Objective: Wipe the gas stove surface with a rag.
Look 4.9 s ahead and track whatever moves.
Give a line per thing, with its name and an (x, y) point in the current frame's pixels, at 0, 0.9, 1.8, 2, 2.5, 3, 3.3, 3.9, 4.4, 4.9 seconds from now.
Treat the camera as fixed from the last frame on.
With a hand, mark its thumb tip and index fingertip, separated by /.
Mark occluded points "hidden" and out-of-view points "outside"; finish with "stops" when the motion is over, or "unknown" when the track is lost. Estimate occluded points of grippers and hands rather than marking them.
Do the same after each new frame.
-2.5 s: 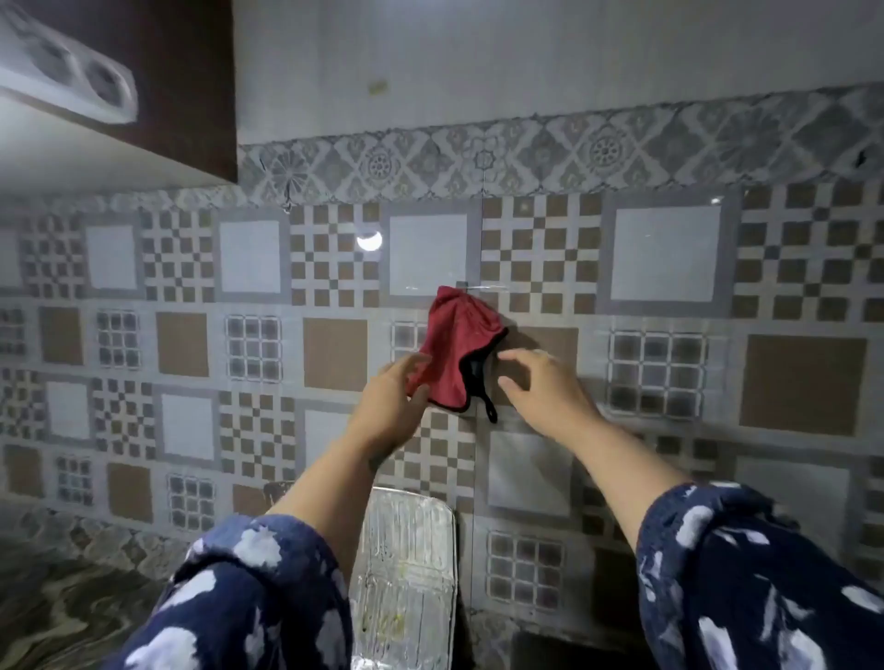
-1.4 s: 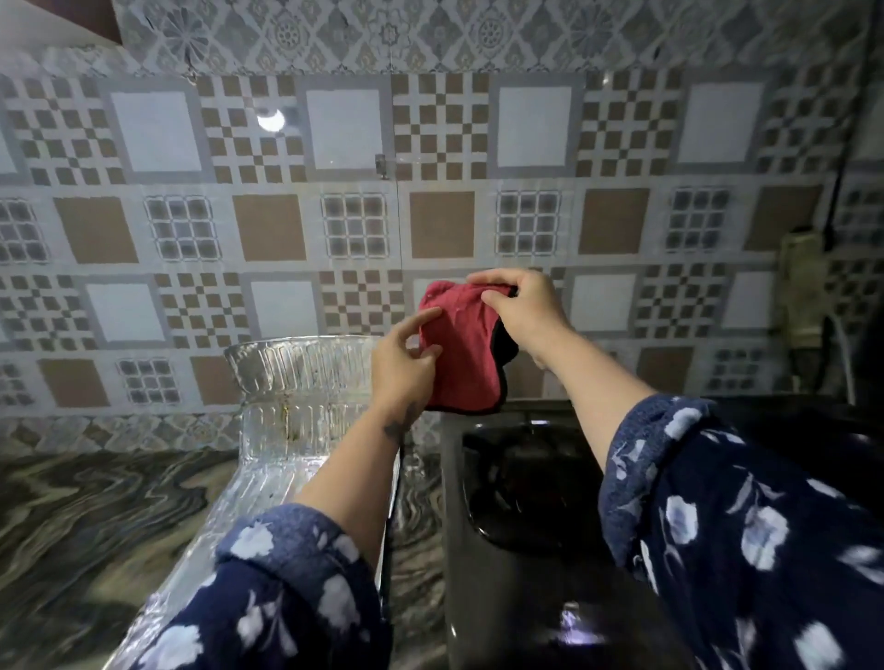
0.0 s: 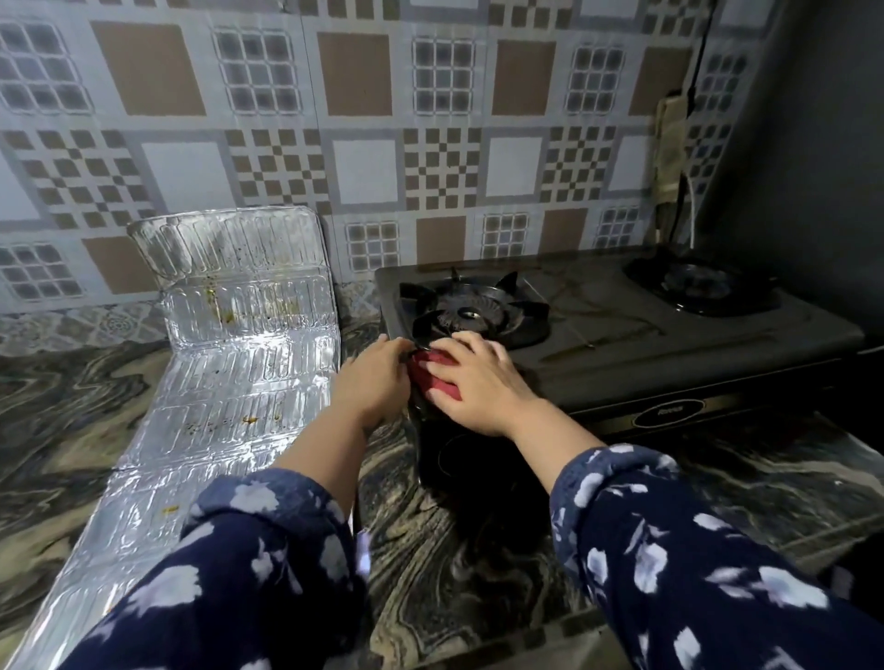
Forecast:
red rag with black trim: (439, 374) (602, 381) (731, 362) (778, 358) (785, 313) (721, 346) (661, 336) (597, 287) (588, 262) (644, 245)
left hand: (400, 363)/(412, 344) (500, 318)/(513, 295) (637, 309)/(637, 290) (644, 308)/(647, 288) (632, 288)/(635, 270) (635, 287)/(638, 266) (596, 292)/(598, 271) (550, 266)/(553, 249) (556, 242)/(558, 222) (575, 236)/(577, 216)
right hand: (428, 388)/(422, 362) (575, 356)/(574, 332) (715, 330)/(707, 313) (765, 323)/(768, 314) (784, 292)/(781, 284) (714, 320)/(724, 310) (647, 317)/(651, 300) (587, 279)/(589, 267) (586, 247)/(593, 240) (613, 251)/(632, 230)

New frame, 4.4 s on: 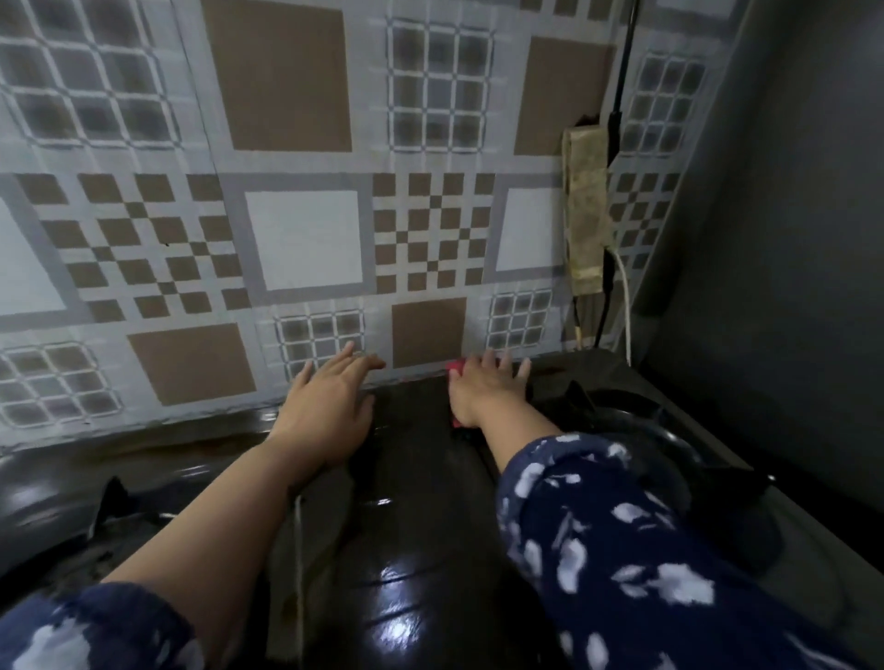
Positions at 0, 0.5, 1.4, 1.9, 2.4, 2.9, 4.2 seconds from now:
red rag with black trim: (463, 391) (555, 359) (517, 369) (350, 492) (329, 491) (210, 434) (306, 534)
left hand: (374, 390)/(386, 346) (417, 373)/(426, 332) (367, 390)/(375, 352) (258, 466)/(271, 410) (190, 489)/(209, 435) (66, 434)/(79, 391) (114, 557)/(135, 489)
right hand: (456, 370)/(475, 350) (504, 369)/(537, 331) (460, 370)/(493, 349) (307, 524)/(316, 460) (314, 505)/(328, 450) (187, 432)/(180, 405) (280, 563)/(267, 513)

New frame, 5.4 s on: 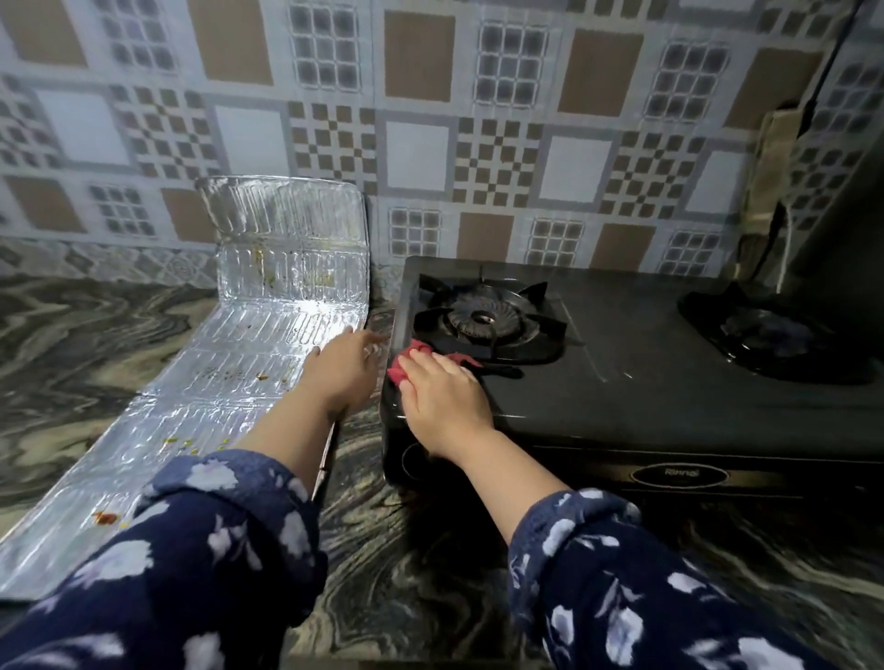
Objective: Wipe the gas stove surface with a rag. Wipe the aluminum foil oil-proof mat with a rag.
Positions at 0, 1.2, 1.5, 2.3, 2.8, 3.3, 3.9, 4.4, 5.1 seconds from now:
red rag with black trim: (420, 369) (176, 545) (186, 535) (276, 387) (133, 517) (102, 480) (190, 407) (62, 510) (162, 451)
left hand: (376, 350)/(380, 336) (107, 568)/(49, 548) (113, 554)/(44, 549) (115, 550)/(49, 542) (61, 555)/(23, 527) (47, 533)/(12, 504) (60, 532)/(12, 506) (38, 566)/outside (106, 478)/(82, 455)
right hand: (404, 380)/(404, 357) (172, 587)/(158, 566) (170, 577)/(153, 553) (259, 403)/(259, 382) (131, 545)/(102, 533) (95, 502)/(68, 494) (174, 411)/(171, 395) (47, 526)/(22, 518) (145, 456)/(137, 430)

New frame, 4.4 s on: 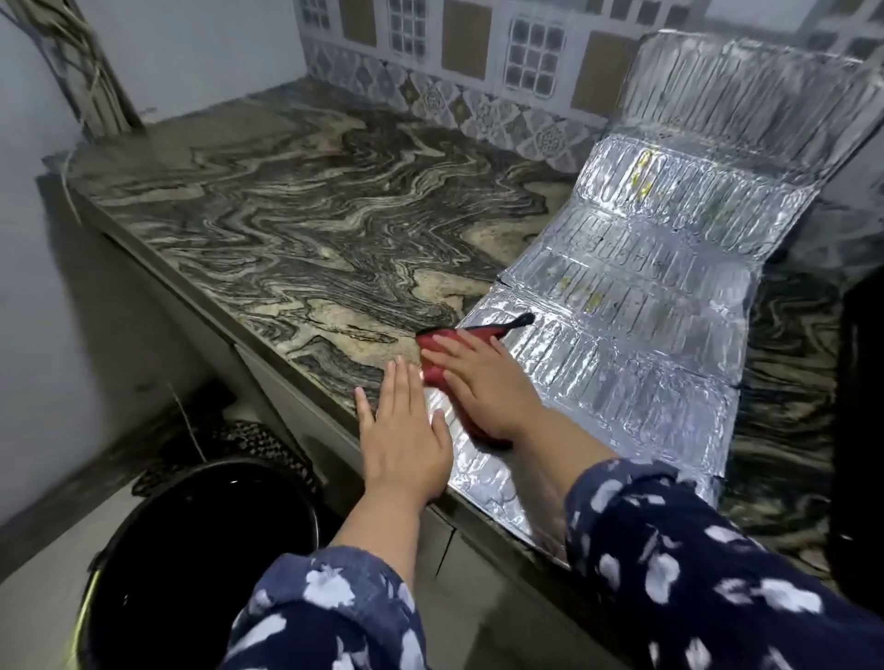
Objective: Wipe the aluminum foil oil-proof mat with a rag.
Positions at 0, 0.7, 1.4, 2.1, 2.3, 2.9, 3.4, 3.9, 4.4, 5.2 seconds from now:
red rag with black trim: (453, 359) (536, 343) (562, 264) (538, 335) (566, 356) (640, 384) (696, 330) (584, 322) (577, 258) (496, 335)
folding aluminum foil mat: (635, 290) (635, 290) (635, 290) (608, 355) (601, 367) (586, 375) (586, 375) (586, 375) (586, 375) (505, 429)
left hand: (437, 404)/(407, 356) (488, 346)/(468, 311) (523, 293)/(509, 261) (503, 362)/(482, 318) (499, 368)/(476, 324) (502, 360)/(498, 317) (565, 340)/(526, 296) (562, 341)/(522, 298) (559, 338)/(524, 292) (457, 395)/(431, 340)
right hand: (444, 370)/(423, 349) (524, 342)/(517, 309) (554, 259)/(545, 241) (522, 336)/(512, 308) (551, 353)/(545, 325) (625, 378)/(626, 348) (677, 322)/(684, 301) (571, 323)/(556, 299) (568, 254)/(558, 238) (476, 335)/(471, 308)

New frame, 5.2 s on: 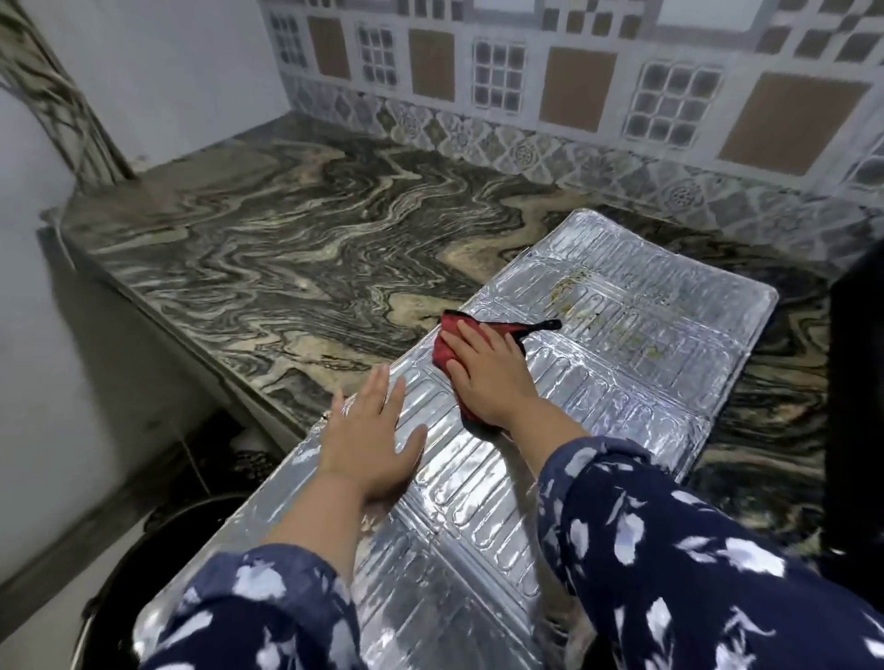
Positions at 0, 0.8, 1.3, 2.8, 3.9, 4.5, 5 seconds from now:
red rag with black trim: (470, 355) (535, 279) (524, 333) (626, 323) (600, 310) (610, 327) (795, 111)
folding aluminum foil mat: (490, 449) (517, 428) stops
left hand: (425, 422)/(402, 366) (478, 354)/(443, 314) (479, 356)/(443, 317) (562, 314)/(524, 279) (561, 316)/(526, 279) (608, 308)/(614, 285) (816, 54)/outside
right hand: (448, 357)/(444, 330) (528, 268)/(526, 253) (514, 324)/(508, 304) (614, 314)/(621, 291) (603, 284)/(587, 278) (635, 308)/(634, 301) outside

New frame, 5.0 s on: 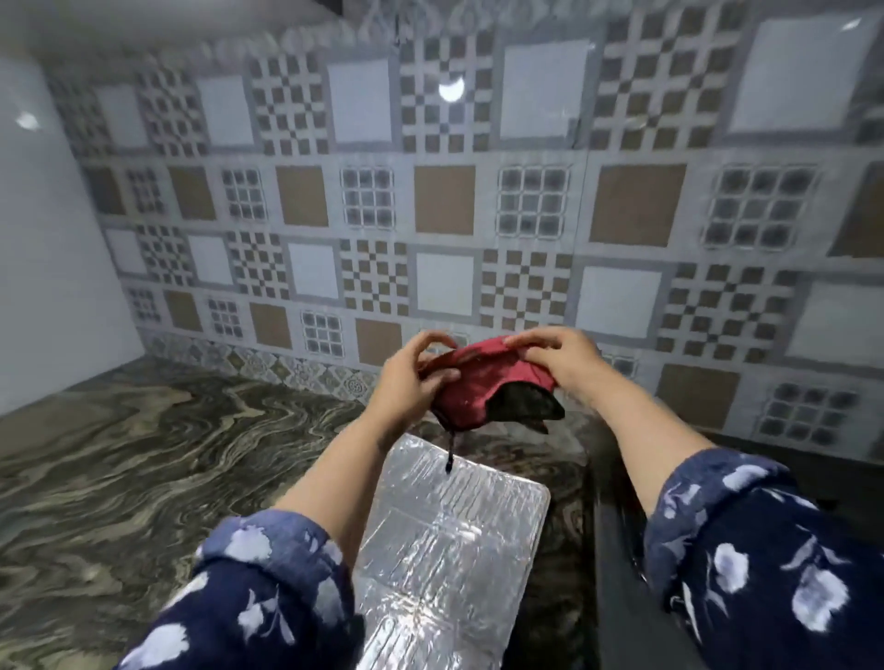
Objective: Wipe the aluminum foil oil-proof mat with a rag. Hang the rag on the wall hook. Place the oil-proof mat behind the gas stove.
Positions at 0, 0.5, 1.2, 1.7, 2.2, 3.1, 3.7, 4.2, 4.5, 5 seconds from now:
red rag with black trim: (490, 380) (568, 212) (560, 178) (556, 186) stops
folding aluminum foil mat: (421, 608) (421, 608) (421, 608) (421, 608) outside outside outside outside outside (7, 449)
left hand: (455, 377)/(459, 353) (527, 182)/(553, 169) (554, 180)/(554, 148) (500, 305)/(508, 291) (247, 616)/(270, 592) outside outside outside outside outside
right hand: (524, 359)/(505, 349) (595, 175)/(582, 154) (584, 155)/(580, 139) (565, 317)/(552, 305) (356, 584)/(344, 569) outside outside (178, 465)/(169, 454) (214, 426)/(171, 432) (312, 229)/(306, 213)

